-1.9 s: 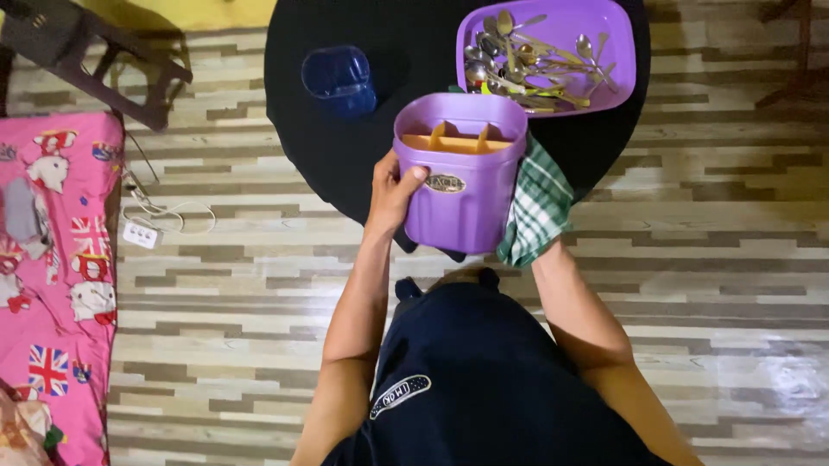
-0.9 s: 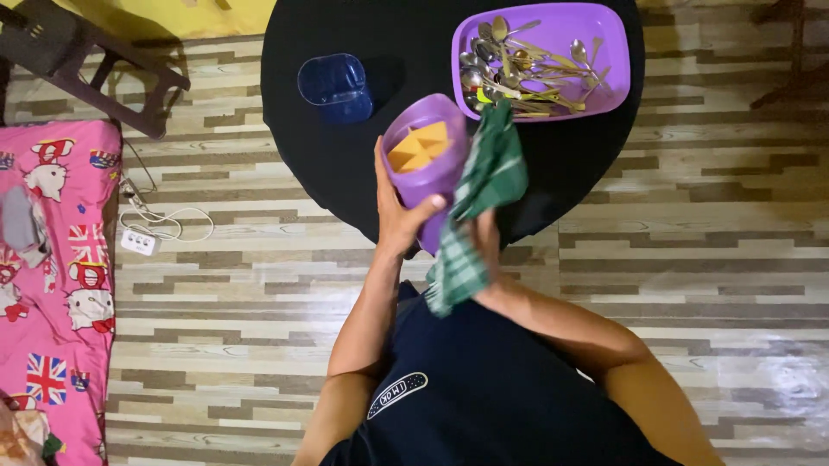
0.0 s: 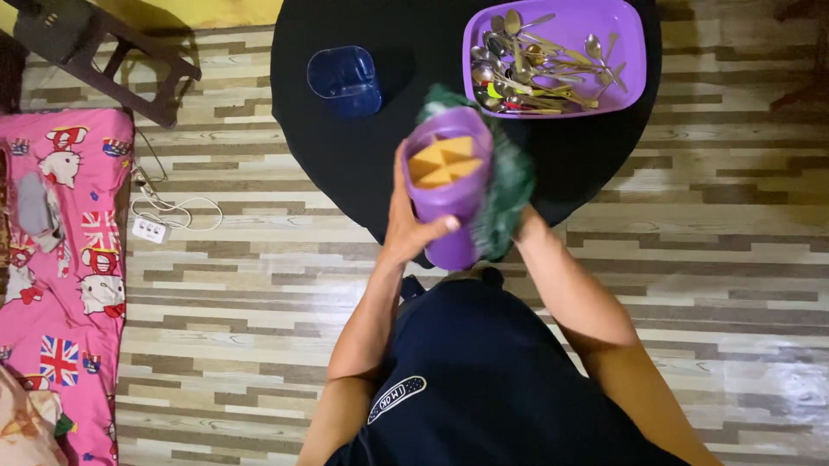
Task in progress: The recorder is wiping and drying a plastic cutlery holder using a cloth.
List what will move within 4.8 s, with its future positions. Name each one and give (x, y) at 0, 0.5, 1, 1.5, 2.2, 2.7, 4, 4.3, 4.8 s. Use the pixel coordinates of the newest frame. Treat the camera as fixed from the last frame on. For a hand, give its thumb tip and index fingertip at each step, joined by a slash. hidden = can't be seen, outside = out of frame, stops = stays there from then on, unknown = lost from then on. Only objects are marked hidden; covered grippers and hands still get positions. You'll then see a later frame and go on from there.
purple cutlery holder with orange dividers: (448, 185) (433, 166) (439, 141) (440, 125) (453, 169) (492, 183) (426, 171) (435, 193) (438, 199)
green checkered cloth: (503, 181) (474, 174) (462, 183) (466, 167) (523, 172) (559, 175) (501, 139) (452, 145) (456, 152)
left hand: (454, 218)/(400, 139) (443, 198)/(390, 135) (445, 170)/(396, 117) (446, 163)/(407, 95) (444, 211)/(427, 108) (480, 216)/(458, 118) (440, 171)/(408, 143) (463, 201)/(430, 160) (460, 198)/(434, 167)
right hand: (458, 202)/(469, 166) (482, 155)/(459, 139) (482, 150)/(482, 127) (480, 154)/(484, 128) (478, 179)/(485, 153) (513, 151)/(516, 122) (487, 141)/(506, 116) (462, 178)/(456, 155) (456, 175)/(442, 159)

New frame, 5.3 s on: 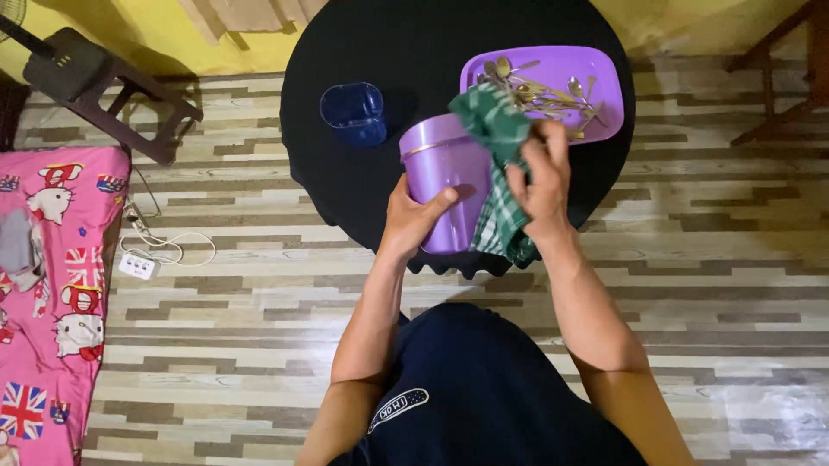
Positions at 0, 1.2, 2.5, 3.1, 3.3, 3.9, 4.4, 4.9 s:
purple cutlery holder with orange dividers: (448, 183) (414, 163) (431, 147) (426, 166) (431, 174) (420, 156) (421, 138) (420, 133)
green checkered cloth: (499, 155) (448, 156) (478, 108) (463, 117) (438, 133) (436, 104) (482, 181) (468, 160)
left hand: (456, 191)/(438, 171) (423, 175)/(413, 168) (434, 152)/(414, 142) (427, 157)/(415, 135) (437, 163)/(426, 139) (424, 150)/(412, 129) (405, 140)/(396, 119) (406, 138)/(400, 121)
right hand: (515, 157)/(515, 130) (452, 194)/(443, 153) (477, 118)/(484, 82) (470, 123)/(477, 86) (449, 129)/(447, 108) (448, 117)/(442, 85) (486, 125)/(462, 121) (454, 160)/(467, 126)

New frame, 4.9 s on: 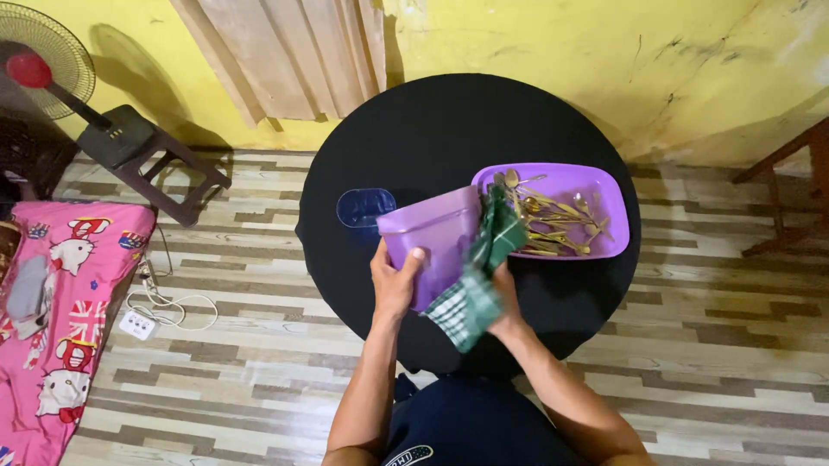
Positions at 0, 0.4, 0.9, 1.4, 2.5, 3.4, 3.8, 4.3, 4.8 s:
purple cutlery holder with orange dividers: (434, 245) (440, 247) (436, 240) (451, 266) (435, 254) (431, 246) (438, 274) (423, 270) (444, 296)
green checkered cloth: (478, 272) (488, 245) (482, 254) (493, 274) (478, 305) (481, 265) (468, 267) (455, 265) (499, 233)
left hand: (421, 250)/(415, 231) (441, 258)/(421, 233) (429, 250)/(420, 232) (435, 264)/(433, 242) (408, 255)/(414, 239) (439, 277)/(423, 230) (457, 293)/(430, 232) (459, 285)/(405, 229) (419, 327)/(440, 267)
right hand: (465, 272)/(478, 240) (481, 253)/(482, 238) (470, 255)/(476, 243) (505, 240)/(488, 243) (471, 301)/(471, 262) (498, 256)/(481, 246) (465, 263)/(463, 246) (451, 275)/(453, 249) (508, 249)/(505, 245)

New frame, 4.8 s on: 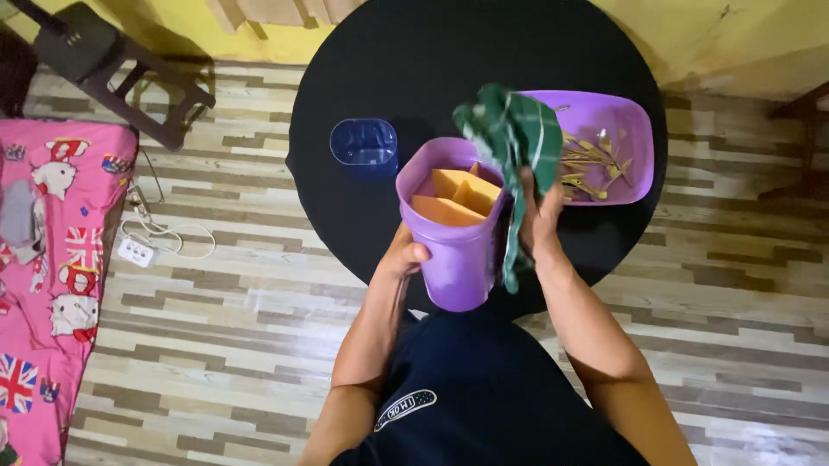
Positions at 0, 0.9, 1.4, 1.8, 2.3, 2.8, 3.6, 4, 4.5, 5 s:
purple cutlery holder with orange dividers: (453, 221) (436, 205) (433, 200) (439, 207) (444, 206) (429, 185) (453, 170) (428, 143) (430, 136) (428, 159)
green checkered cloth: (517, 153) (446, 185) (438, 188) (468, 195) (487, 187) (459, 189) (525, 155) (461, 160) (438, 150) (455, 122)
left hand: (426, 253)/(449, 190) (437, 184)/(420, 156) (452, 195)/(426, 159) (458, 205)/(425, 162) (455, 207)/(427, 173) (424, 179)/(429, 152) (421, 168)/(423, 142) (426, 162)/(409, 141) (367, 150)/(404, 134) (418, 144)/(418, 133)
right hand: (525, 172)/(521, 167) (443, 200)/(447, 169) (435, 209)/(437, 180) (469, 207)/(476, 174) (492, 195)/(495, 175) (467, 239)/(465, 185) (529, 173)/(512, 155) (437, 199)/(439, 160) (412, 183)/(416, 151) (444, 150)/(460, 104)

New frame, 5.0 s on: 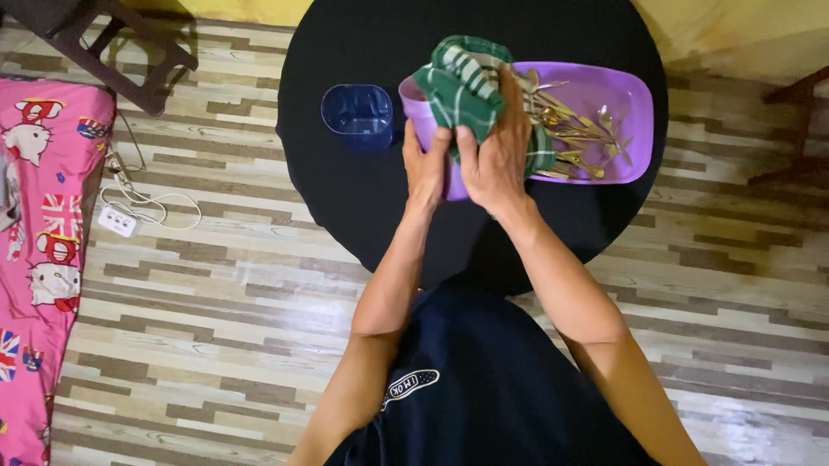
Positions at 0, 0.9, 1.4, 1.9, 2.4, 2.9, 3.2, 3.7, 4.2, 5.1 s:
purple cutlery holder with orange dividers: (438, 136) (452, 120) (438, 126) (478, 166) (509, 168) (522, 186) (480, 170) (443, 164) (468, 145) (461, 144)
green checkered cloth: (474, 97) (478, 206) (503, 166) (515, 222) (615, 131) (553, 147) (531, 154) (473, 235) stops
left hand: (430, 120)/(427, 106) (453, 155)/(426, 129) (451, 163)/(422, 141) (467, 214)/(448, 158) (495, 207)/(475, 139) (518, 222)/(505, 161) (491, 201)/(460, 162) (444, 186)/(424, 152) (451, 182)/(445, 126) (445, 169)/(429, 129)
right hand: (461, 129)/(480, 78) (513, 151)/(483, 140) (489, 183)/(495, 166) (508, 164)/(494, 163) (634, 147)/(616, 126) (541, 153)/(538, 142) (533, 169)/(521, 160) (469, 231)/(481, 212) (473, 178)/(493, 131) (467, 171)/(489, 133)

